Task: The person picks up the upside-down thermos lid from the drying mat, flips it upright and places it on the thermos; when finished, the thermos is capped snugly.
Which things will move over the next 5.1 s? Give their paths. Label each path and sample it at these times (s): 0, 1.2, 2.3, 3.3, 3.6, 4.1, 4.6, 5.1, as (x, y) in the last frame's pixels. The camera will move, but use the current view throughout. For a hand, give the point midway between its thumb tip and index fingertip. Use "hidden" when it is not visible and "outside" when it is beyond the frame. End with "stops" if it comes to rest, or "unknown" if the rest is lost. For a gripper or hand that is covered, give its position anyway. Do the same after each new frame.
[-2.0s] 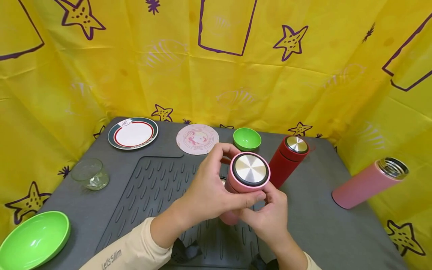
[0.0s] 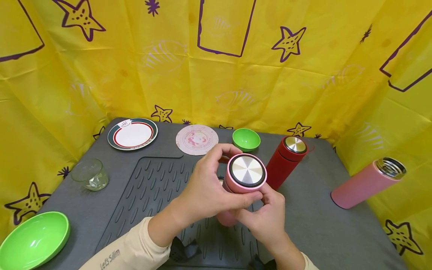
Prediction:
pink thermos: (235, 199) (232, 204) (233, 196) (238, 206) (273, 207) (323, 179) (317, 173) (318, 172)
pink thermos lid with steel top: (246, 173) (246, 173) (243, 172) (249, 180) (293, 184) (348, 162) (337, 155) (339, 153)
left hand: (248, 177) (247, 176) (246, 175) (253, 182) (234, 164) (225, 168) (219, 173) (222, 180)
right hand: (233, 193) (231, 196) (230, 190) (238, 199) (273, 204) (324, 174) (318, 166) (319, 166)

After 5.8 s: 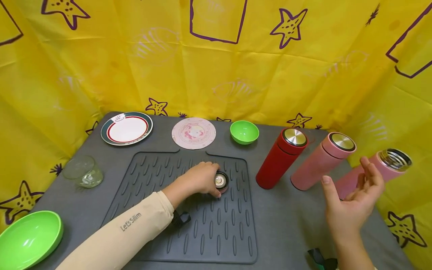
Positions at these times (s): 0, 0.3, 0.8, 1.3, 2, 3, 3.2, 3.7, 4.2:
pink thermos: (370, 173) (370, 173) (370, 173) (370, 173) (370, 173) (370, 173) (367, 179) (368, 178) (375, 186)
pink thermos lid with steel top: (220, 181) (221, 181) (228, 184) (230, 191) (225, 186) (213, 182) (210, 181) (203, 180) (202, 179)
left hand: (217, 184) (218, 184) (227, 185) (229, 193) (223, 180) (215, 183) (213, 182) (206, 180) (206, 180)
right hand: (347, 170) (338, 182) (265, 181) (229, 189) (229, 186) (354, 173) (399, 175) (371, 173) (380, 178)

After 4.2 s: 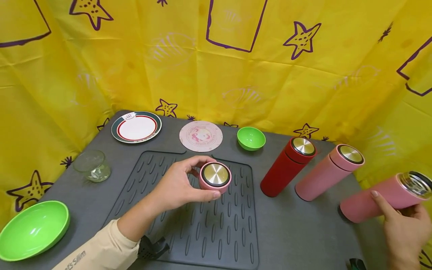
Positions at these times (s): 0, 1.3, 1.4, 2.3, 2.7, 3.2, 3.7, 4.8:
pink thermos: (383, 198) (248, 208) (244, 209) (238, 207) stops
pink thermos lid with steel top: (215, 177) (255, 167) (254, 169) (251, 175) stops
left hand: (215, 180) (255, 172) (256, 173) (251, 179) (251, 176) (253, 176) (252, 173) (250, 174)
right hand: (387, 192) (245, 201) (241, 200) (235, 199) stops

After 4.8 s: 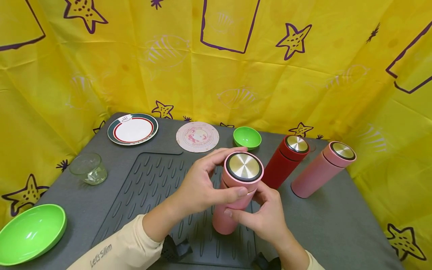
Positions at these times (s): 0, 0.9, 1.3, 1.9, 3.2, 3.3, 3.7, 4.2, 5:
pink thermos: (232, 205) (234, 197) (234, 199) (234, 194) (237, 195) stops
pink thermos lid with steel top: (244, 170) (245, 167) (244, 168) (246, 165) (250, 168) (250, 166) (249, 166) (254, 167) (253, 167)

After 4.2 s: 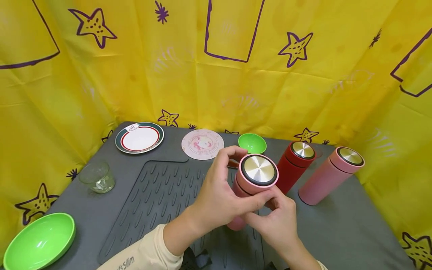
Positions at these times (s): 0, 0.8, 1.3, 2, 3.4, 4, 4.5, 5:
left hand: (255, 173) (251, 173) (256, 175) (259, 177) (258, 178) stops

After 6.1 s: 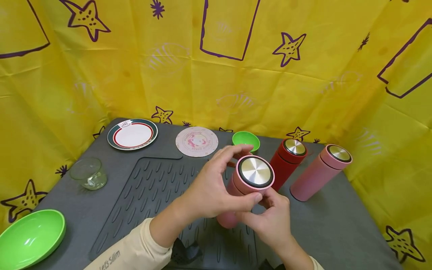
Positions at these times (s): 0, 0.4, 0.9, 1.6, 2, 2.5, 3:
pink thermos: (239, 200) (238, 203) (239, 199) (240, 202) (293, 210) (365, 187) (361, 182)
pink thermos lid with steel top: (254, 174) (252, 176) (253, 171) (254, 175) (314, 191) (395, 168) (388, 164)
left hand: (255, 175) (255, 180) (255, 178) (255, 179) (225, 188) (186, 208) (183, 209)
right hand: (238, 199) (237, 202) (239, 198) (238, 200) (296, 211) (367, 185) (363, 179)

